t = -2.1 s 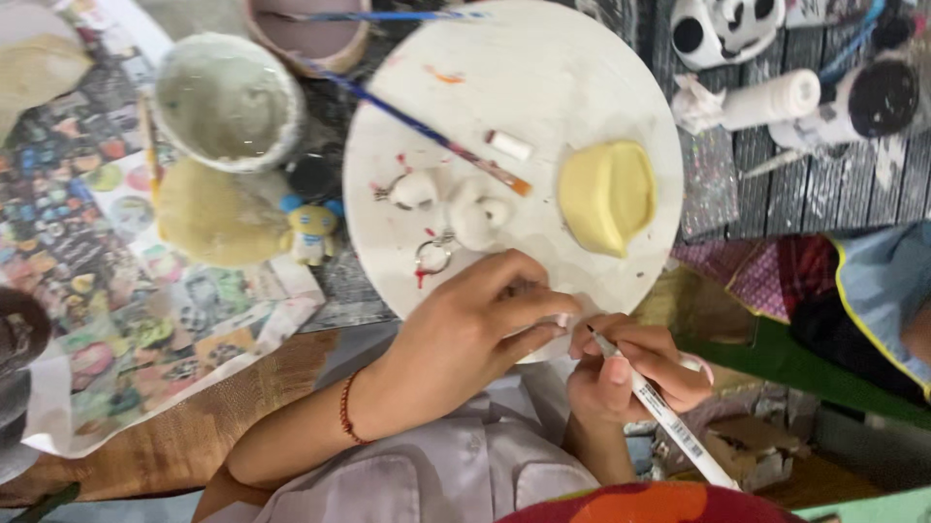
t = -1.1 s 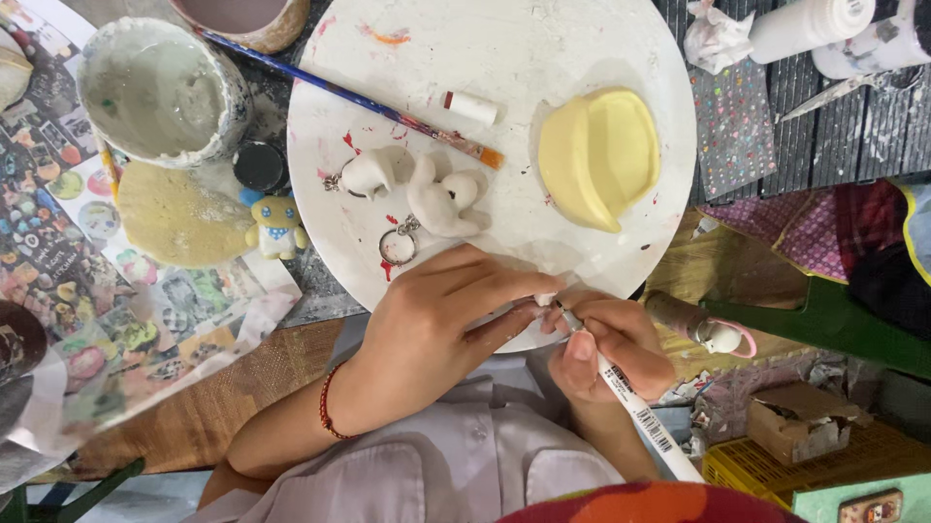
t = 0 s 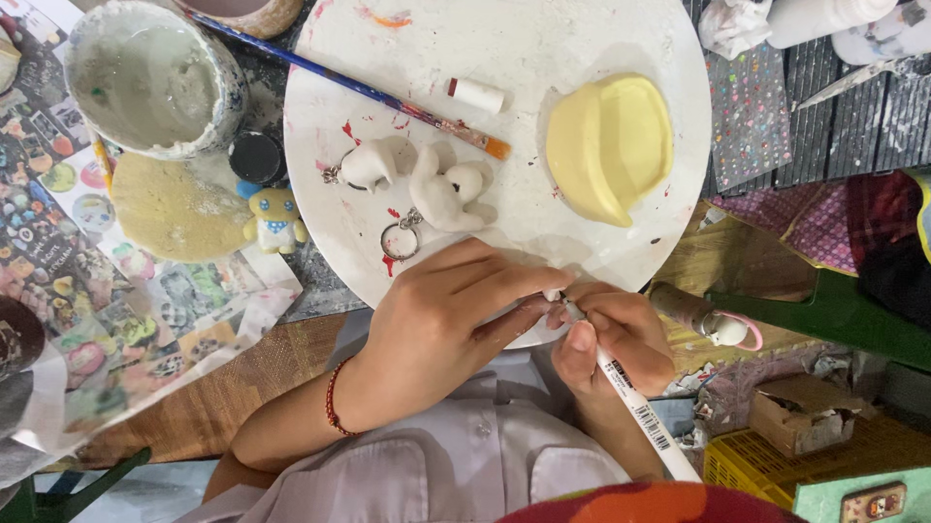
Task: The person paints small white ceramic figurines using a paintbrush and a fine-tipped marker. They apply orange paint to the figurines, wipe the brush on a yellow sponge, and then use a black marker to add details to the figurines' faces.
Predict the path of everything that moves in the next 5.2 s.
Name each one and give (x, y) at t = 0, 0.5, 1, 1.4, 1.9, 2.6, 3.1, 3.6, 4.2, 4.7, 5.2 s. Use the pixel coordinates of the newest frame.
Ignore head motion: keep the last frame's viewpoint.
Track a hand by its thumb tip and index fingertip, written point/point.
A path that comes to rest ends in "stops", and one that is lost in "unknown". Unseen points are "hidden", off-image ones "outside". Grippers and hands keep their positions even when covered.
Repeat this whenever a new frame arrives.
right hand: (578, 338)/(598, 326) (578, 334)/(603, 326) (580, 336)/(614, 328) (576, 336)/(605, 322) (576, 334)/(594, 324) (574, 334)/(606, 325) (573, 329)/(600, 318) (577, 332)/(607, 321) (584, 333)/(617, 325) (583, 330)/(602, 320) (580, 329)/(600, 321)

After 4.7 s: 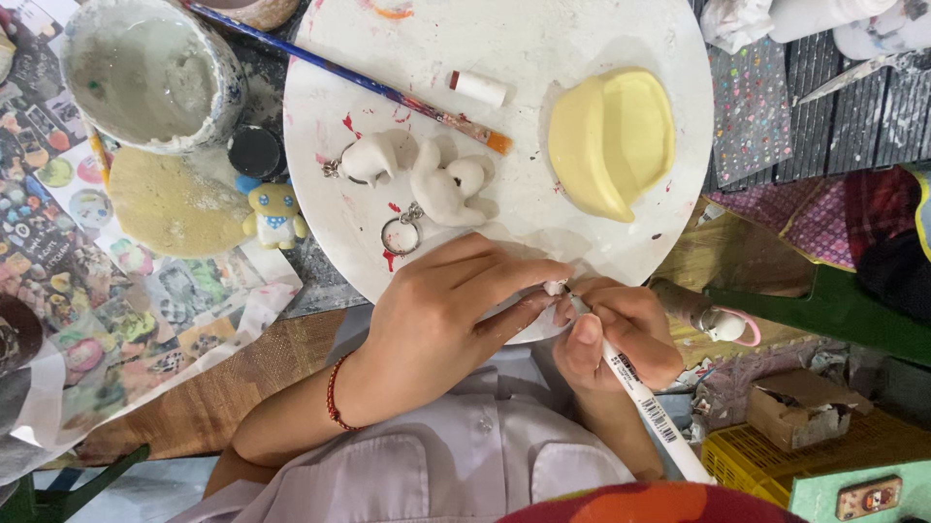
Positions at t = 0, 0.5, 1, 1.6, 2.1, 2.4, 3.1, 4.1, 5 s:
white fine-tipped marker: (646, 401) (643, 399) (645, 399) (670, 402) (714, 402) (729, 390) (739, 368) (710, 378) (700, 386)
tiny white figurine: (554, 288) (555, 288) (558, 286) (560, 288) (560, 308) (559, 316) (572, 315) (545, 305) (540, 324)
round white turntable: (498, 126) (498, 126) (498, 126) (498, 126) (498, 126) (498, 126) (498, 126) (497, 133) (513, 149)
left hand: (546, 303)/(560, 266) (548, 303)/(561, 267) (550, 303)/(564, 266) (547, 304)/(558, 272) (547, 322)/(558, 295) (550, 329)/(562, 301) (561, 335)/(577, 290) (535, 325)/(542, 289) (534, 334)/(548, 310)
right hand: (586, 329)/(606, 319) (584, 328)/(603, 319) (588, 328)/(617, 320) (611, 334)/(637, 324) (642, 337)/(665, 324) (663, 332)/(678, 319) (675, 315)/(686, 305) (616, 320)/(636, 315) (622, 318)/(644, 304)

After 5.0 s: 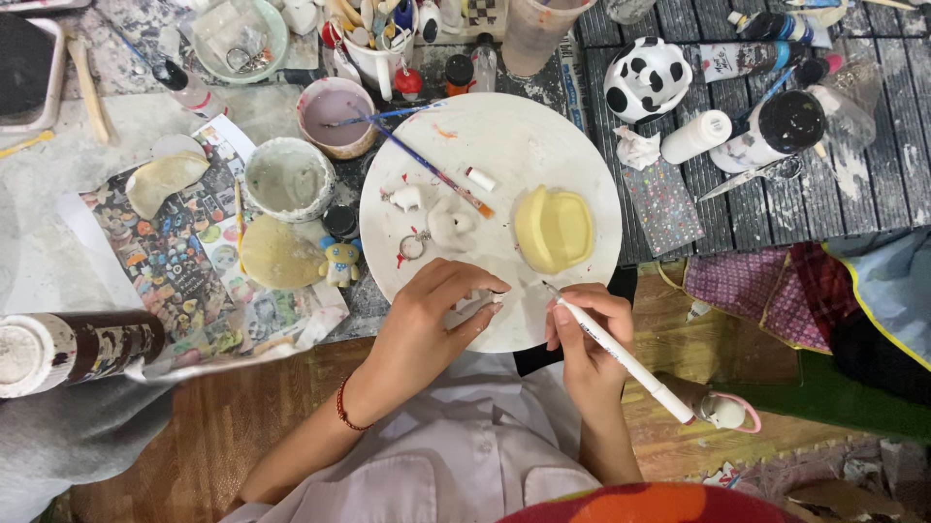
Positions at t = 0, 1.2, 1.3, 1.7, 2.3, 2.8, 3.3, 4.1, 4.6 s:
white fine-tipped marker: (621, 354) (622, 361) (614, 361) (592, 357) (665, 286) (685, 308) (702, 386) (700, 360) (730, 335)
tiny white figurine: (496, 298) (478, 292) (479, 292) (478, 279) (487, 270) (490, 259) stops
white marker cap: (480, 179) (480, 179) (480, 179) (480, 179) (662, 233) (671, 246) (553, 309) (610, 364) (633, 337)
left hand: (496, 311)/(501, 289) (480, 314)/(484, 277) (476, 316)/(483, 278) (474, 295)/(473, 270) (476, 285)/(479, 257) (490, 328)/(501, 289) (547, 322)/(566, 302) (586, 384)/(585, 365) (611, 354)/(604, 342)
right hand: (561, 311)/(573, 298) (608, 301)/(613, 285) (598, 306)/(601, 291) (574, 303)/(576, 286) (657, 244)/(683, 236) (662, 255)/(691, 255) (685, 369)/(649, 335) (647, 341)/(618, 347) (660, 315)/(628, 316)

